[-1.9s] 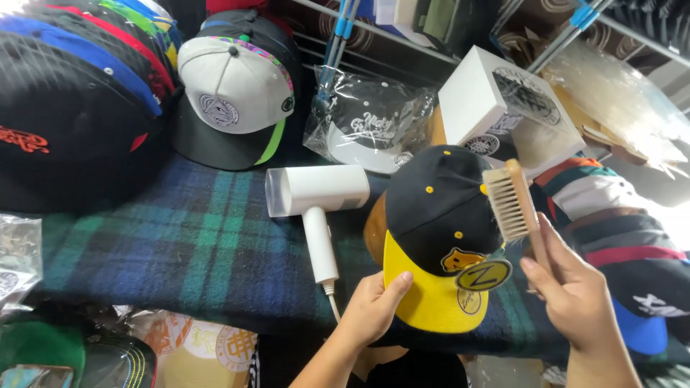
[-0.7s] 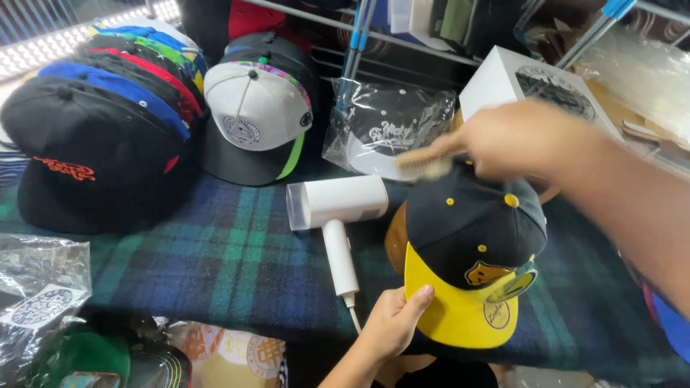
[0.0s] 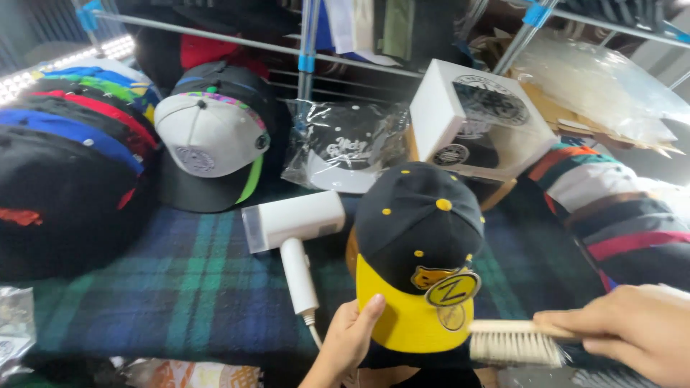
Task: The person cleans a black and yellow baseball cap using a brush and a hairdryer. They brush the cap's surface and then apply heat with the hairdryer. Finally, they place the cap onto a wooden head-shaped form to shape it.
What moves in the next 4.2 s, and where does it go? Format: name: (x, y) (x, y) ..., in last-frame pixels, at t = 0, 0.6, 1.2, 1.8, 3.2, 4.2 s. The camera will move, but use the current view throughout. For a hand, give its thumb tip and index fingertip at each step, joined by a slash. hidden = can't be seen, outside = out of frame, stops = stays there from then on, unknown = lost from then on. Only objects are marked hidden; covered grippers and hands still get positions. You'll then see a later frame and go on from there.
wooden bristle brush: (537, 336) (493, 245) (544, 253) (532, 247) (504, 235) (462, 371)
left hand: (382, 296)/(392, 315) (386, 296)/(400, 293) (378, 295)/(396, 299) (376, 296)/(394, 301) (374, 297)/(383, 323) (376, 299)/(392, 295)
right hand: (584, 339)/(536, 317) (501, 290)/(499, 246) (552, 308)/(551, 254) (535, 298)/(540, 251) (503, 283)/(513, 247) outside/(485, 374)

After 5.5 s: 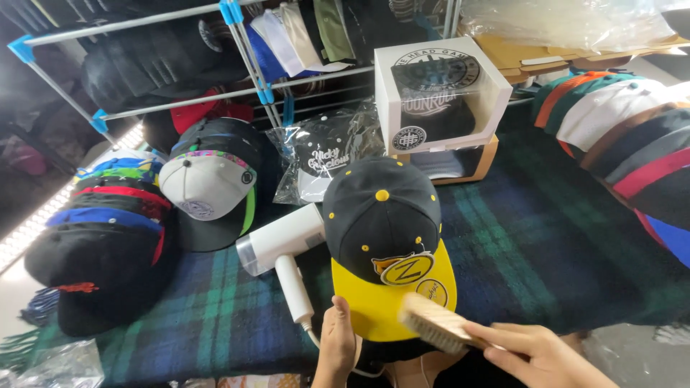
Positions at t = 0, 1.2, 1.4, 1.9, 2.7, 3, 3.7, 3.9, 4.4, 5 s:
wooden bristle brush: (447, 327) (480, 275) (455, 209) (440, 193) (444, 216) stops
left hand: (338, 299)/(374, 302) (344, 295)/(375, 302) (340, 294)/(362, 316) (340, 295)/(354, 325) (344, 295)/(355, 323) (344, 294)/(364, 316) (344, 295)/(353, 323) (344, 295)/(357, 321) (344, 295)/(348, 325) (348, 295)/(346, 327)
right hand: (488, 352)/(462, 324) (506, 311)/(497, 279) (470, 234)/(464, 211) (457, 216)/(450, 198) (450, 228)/(441, 204) stops

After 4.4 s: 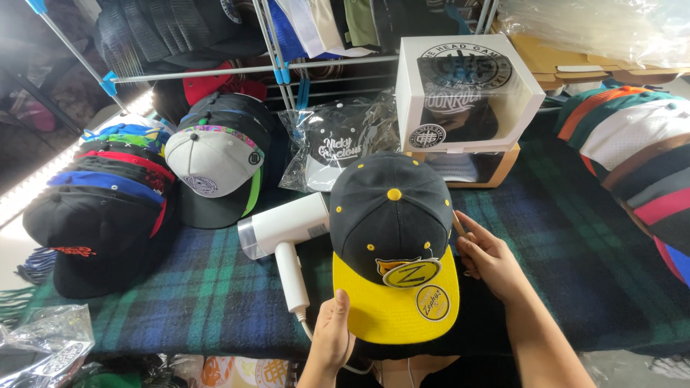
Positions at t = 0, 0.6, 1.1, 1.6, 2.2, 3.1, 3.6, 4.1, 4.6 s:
wooden bristle brush: (458, 224) (458, 224) (458, 225) (458, 225) (458, 225) (459, 225) (459, 225) (459, 225) (489, 195)
left hand: (343, 293)/(344, 324) (347, 294)/(342, 325) (347, 293)/(343, 324) (347, 293)/(341, 325) (347, 294)/(339, 324) (348, 293)/(344, 324) (348, 294)/(341, 324) (347, 292)/(341, 324) (350, 291)/(357, 319)
right hand: (461, 240)/(454, 212) (462, 240)/(455, 212) (461, 240)/(456, 212) (461, 240)/(455, 212) (460, 241)/(456, 212) (461, 240)/(456, 212) (461, 240)/(456, 212) (461, 241)/(455, 212) (496, 239)/(495, 197)

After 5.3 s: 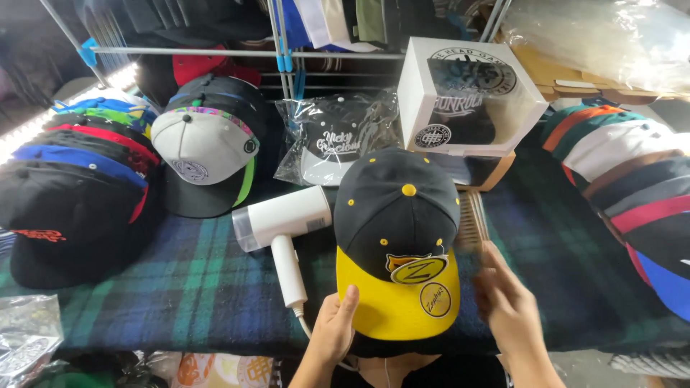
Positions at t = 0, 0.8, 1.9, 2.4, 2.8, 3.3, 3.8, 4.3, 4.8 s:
wooden bristle brush: (477, 235) (427, 212) (335, 158) (514, 236) (391, 196) (410, 142) (476, 261) (474, 228) (473, 241)
left hand: (356, 288)/(380, 301) (358, 294)/(350, 321) (363, 295)/(381, 294) (363, 294)/(382, 294) (364, 294)/(380, 296) (366, 292)/(380, 285) (362, 296)/(369, 272) stops
right hand: (484, 275)/(484, 248) (473, 236)/(448, 211) (356, 151)/(343, 156) (564, 229)/(528, 239) (442, 212)/(403, 188) (445, 160)/(431, 135) (490, 294)/(485, 269) (486, 263)/(489, 235) (476, 281)/(484, 250)

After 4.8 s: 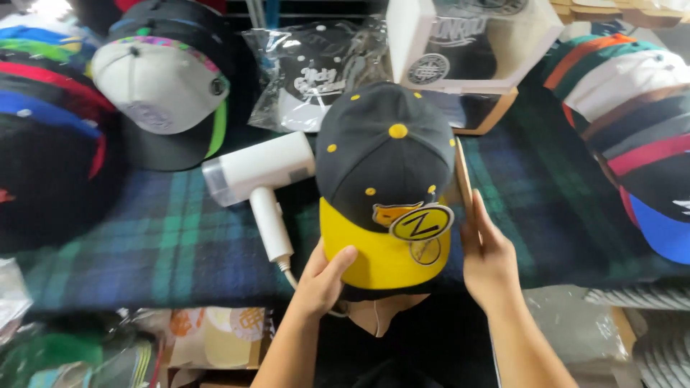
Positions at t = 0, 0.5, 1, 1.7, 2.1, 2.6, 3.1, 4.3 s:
wooden bristle brush: (465, 185) (443, 287) (324, 233) (496, 224) (476, 191) (445, 70) (298, 176) (468, 162)
left hand: (352, 249)/(359, 222) (344, 248)/(360, 219) (289, 258)/(350, 221) (298, 256)/(349, 213) (302, 250)/(346, 213) (303, 249)/(348, 211) (303, 247)/(350, 213) (262, 218)/(246, 216)
right hand: (466, 226)/(476, 195) (471, 311)/(459, 290) (368, 271)/(342, 236) (509, 276)/(504, 264) (493, 236)/(491, 205) (478, 101)/(464, 71) (308, 197)/(334, 175) (478, 186)/(476, 161)

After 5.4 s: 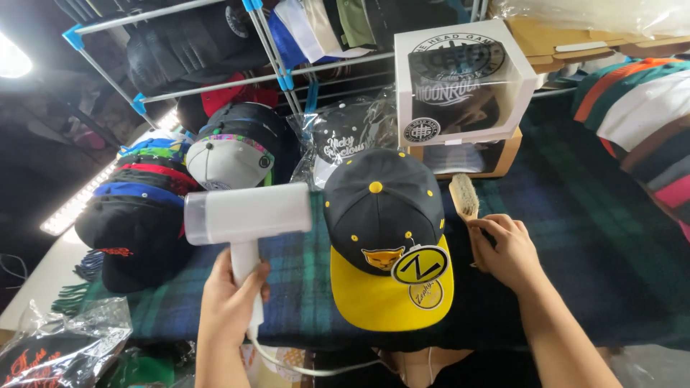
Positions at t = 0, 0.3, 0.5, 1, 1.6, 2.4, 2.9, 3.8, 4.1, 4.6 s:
white hairdryer: (247, 222) (250, 198) (255, 153) (307, 98) (481, 120) (495, 117) (399, 171) (404, 293) (388, 333) (266, 312)
left hand: (265, 264)/(257, 258) (260, 241)/(251, 232) (258, 189)/(253, 184) (298, 147)/(281, 110) (443, 161)/(447, 117) (440, 165)/(448, 123) (357, 239)/(363, 187) (356, 323)/(349, 285) (327, 350)/(338, 341) (293, 359)/(260, 365)

